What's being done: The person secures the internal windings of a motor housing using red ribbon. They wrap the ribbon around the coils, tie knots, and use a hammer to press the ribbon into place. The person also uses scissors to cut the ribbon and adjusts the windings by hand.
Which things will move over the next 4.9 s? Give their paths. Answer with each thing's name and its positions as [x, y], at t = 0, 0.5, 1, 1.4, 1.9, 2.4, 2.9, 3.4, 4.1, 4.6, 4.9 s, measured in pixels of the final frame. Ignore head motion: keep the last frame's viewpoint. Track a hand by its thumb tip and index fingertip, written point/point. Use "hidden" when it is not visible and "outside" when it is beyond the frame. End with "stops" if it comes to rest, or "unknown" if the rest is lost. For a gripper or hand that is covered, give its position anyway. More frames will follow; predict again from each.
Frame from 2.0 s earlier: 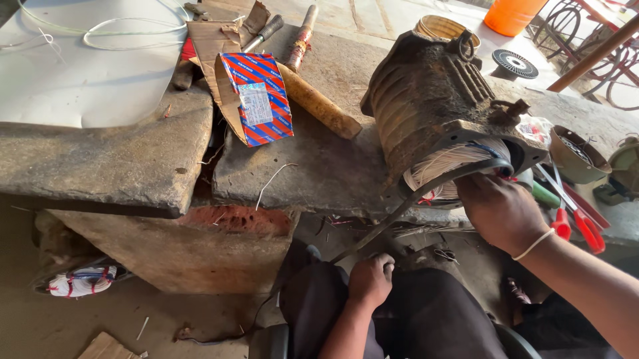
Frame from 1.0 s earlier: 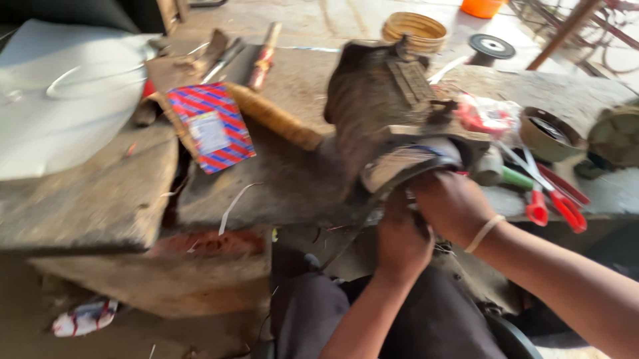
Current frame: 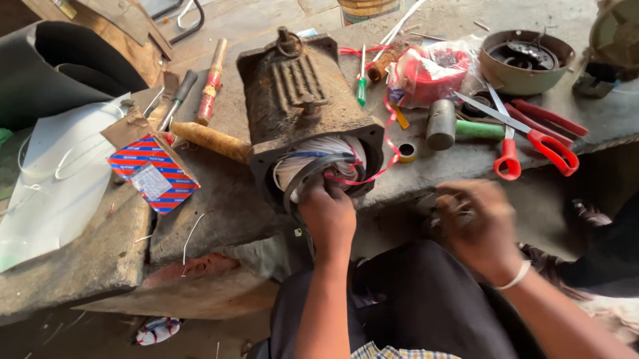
red-handled scissors: [517, 132] [520, 139] [536, 149] [601, 206] [435, 302] [409, 269] [380, 253] [382, 248] [418, 335] [429, 313] [425, 300]
red ribbon strand: [377, 174] [377, 182] [367, 193] [358, 195] [359, 193] [354, 196] [348, 199] [347, 200] [367, 192] [349, 232] [350, 211]
left hand: [331, 174]/[334, 174] [334, 178]/[320, 168] [309, 200]/[307, 194] [306, 196]/[300, 186] [307, 195]/[298, 195] [303, 199]/[296, 181] [298, 201]/[293, 194] [294, 204]/[290, 200] [361, 231]/[368, 215] [341, 259]/[348, 255] [319, 229]/[313, 193]
right hand: [445, 199]/[445, 186] [509, 177]/[536, 137] [536, 179]/[557, 141] [558, 248]/[544, 215] [469, 340]/[432, 352] [429, 298]/[398, 321] [384, 279]/[375, 293] [382, 275]/[379, 287] [442, 357]/outside [438, 336]/[404, 343] [456, 331]/[417, 335]

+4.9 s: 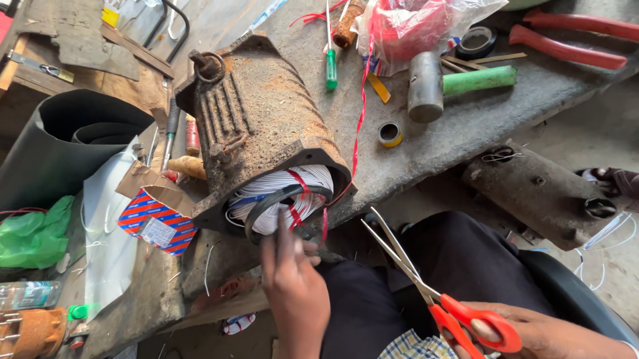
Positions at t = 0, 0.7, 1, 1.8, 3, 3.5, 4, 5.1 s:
red-handled scissors: [431, 297] [425, 299] [403, 293] [383, 290] [383, 273] [470, 327] outside [526, 62]
red ribbon strand: [326, 219] [342, 195] [343, 194] [330, 197] [345, 187] [347, 188] [361, 180] [356, 181]
left hand: [295, 248]/[280, 212] [300, 204]/[297, 191] [304, 202]/[303, 195] [291, 210]/[286, 216] [309, 198]/[300, 199] [338, 223]/[343, 218] [357, 214]/[366, 209] [355, 218]/[352, 205]
right hand: [472, 327]/[436, 326] [447, 324]/[419, 330] [438, 315]/[408, 318] [393, 316]/[389, 329] [404, 297]/[401, 309] [493, 347]/[469, 351] [603, 215]/[581, 154] [353, 198]/[351, 193]

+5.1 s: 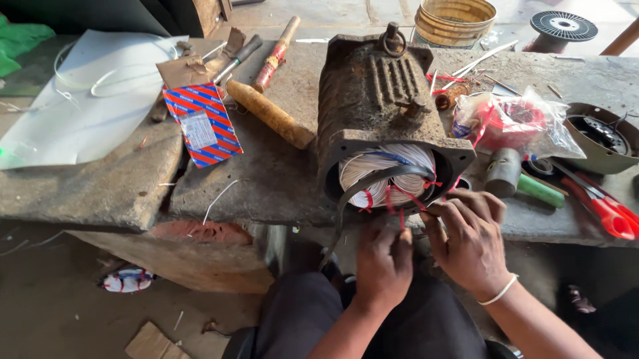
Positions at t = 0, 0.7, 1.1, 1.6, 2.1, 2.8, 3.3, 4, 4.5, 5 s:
red ribbon strand: [417, 204] [409, 210] [407, 209] [404, 200] [407, 216] [393, 211] [399, 209] [397, 208] [397, 213] [396, 208]
left hand: [406, 232]/[404, 222] [382, 235]/[387, 241] [417, 268]/[419, 258] [402, 206]/[397, 186] [400, 200]/[392, 178] [385, 208]/[389, 195] [383, 202]/[389, 190] [384, 245]/[392, 229] [392, 255]/[397, 237] [406, 242]/[411, 230]
right hand: [424, 215]/[431, 210] [423, 225]/[414, 228] [403, 219]/[404, 229] [411, 217]/[409, 218] [396, 236]/[405, 233] [398, 255]/[399, 244] [454, 220]/[441, 250] [421, 219]/[436, 208] [409, 218]/[404, 222] [403, 234]/[399, 221]

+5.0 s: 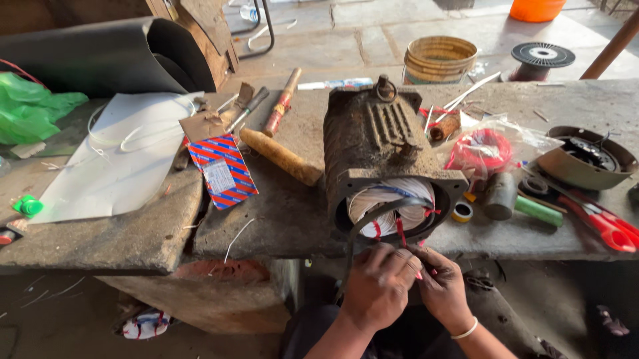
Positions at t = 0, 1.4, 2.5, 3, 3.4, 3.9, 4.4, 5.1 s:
red ribbon strand: [402, 236] [401, 224] [399, 222] [398, 226] [423, 243] [426, 244] [403, 243] [414, 239]
left hand: [415, 269]/[418, 256] [417, 251]/[442, 235] [406, 254]/[413, 243] [391, 234]/[403, 242] [398, 211]/[409, 212] [385, 199]/[371, 198] [395, 236]/[391, 221] [414, 243]/[413, 236]
right hand: [413, 262]/[408, 249] [418, 242]/[413, 247] [416, 246]/[408, 244] [406, 255]/[396, 245] [405, 266]/[406, 251] [398, 273]/[397, 272] [402, 261]/[399, 267] [426, 265]/[421, 255]

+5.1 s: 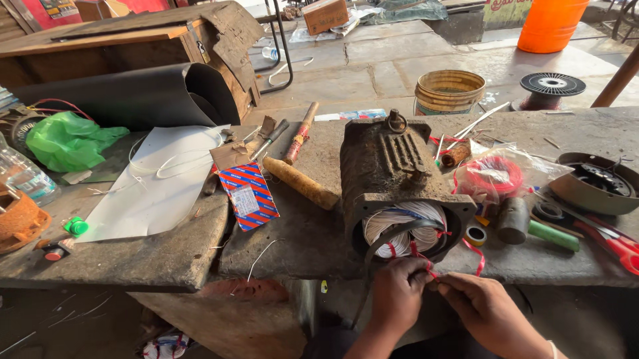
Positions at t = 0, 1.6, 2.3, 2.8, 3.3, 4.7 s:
red-handled scissors: [604, 231] [604, 231] [604, 231] [604, 231] [604, 231] outside

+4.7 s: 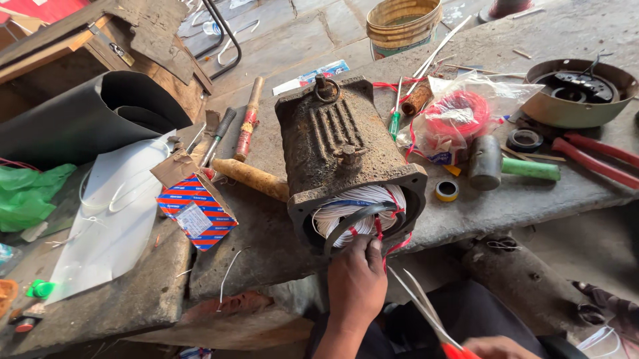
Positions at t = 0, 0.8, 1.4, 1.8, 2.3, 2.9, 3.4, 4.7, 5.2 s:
red-handled scissors: [444, 339] [409, 285] [410, 285] [569, 298] [570, 149] [558, 145] stops
red ribbon strand: [391, 249] [401, 241] [398, 245] [395, 268] [413, 279] [454, 206] [448, 178] stops
left hand: [376, 240]/[376, 245] [375, 241]/[377, 246] [369, 245]/[372, 242] [372, 281]/[377, 274] [410, 319]/[412, 313] [363, 265]/[322, 237] [346, 233]/[325, 211] [347, 248]/[321, 223] [347, 231]/[338, 201]
right hand: [477, 355]/[437, 351] [431, 313]/[401, 309] [425, 318]/[414, 309] [582, 339]/[570, 310] [575, 170]/[582, 152] [449, 258]/[441, 230] [380, 222]/[349, 197] [391, 225]/[347, 202] [388, 220]/[355, 199]

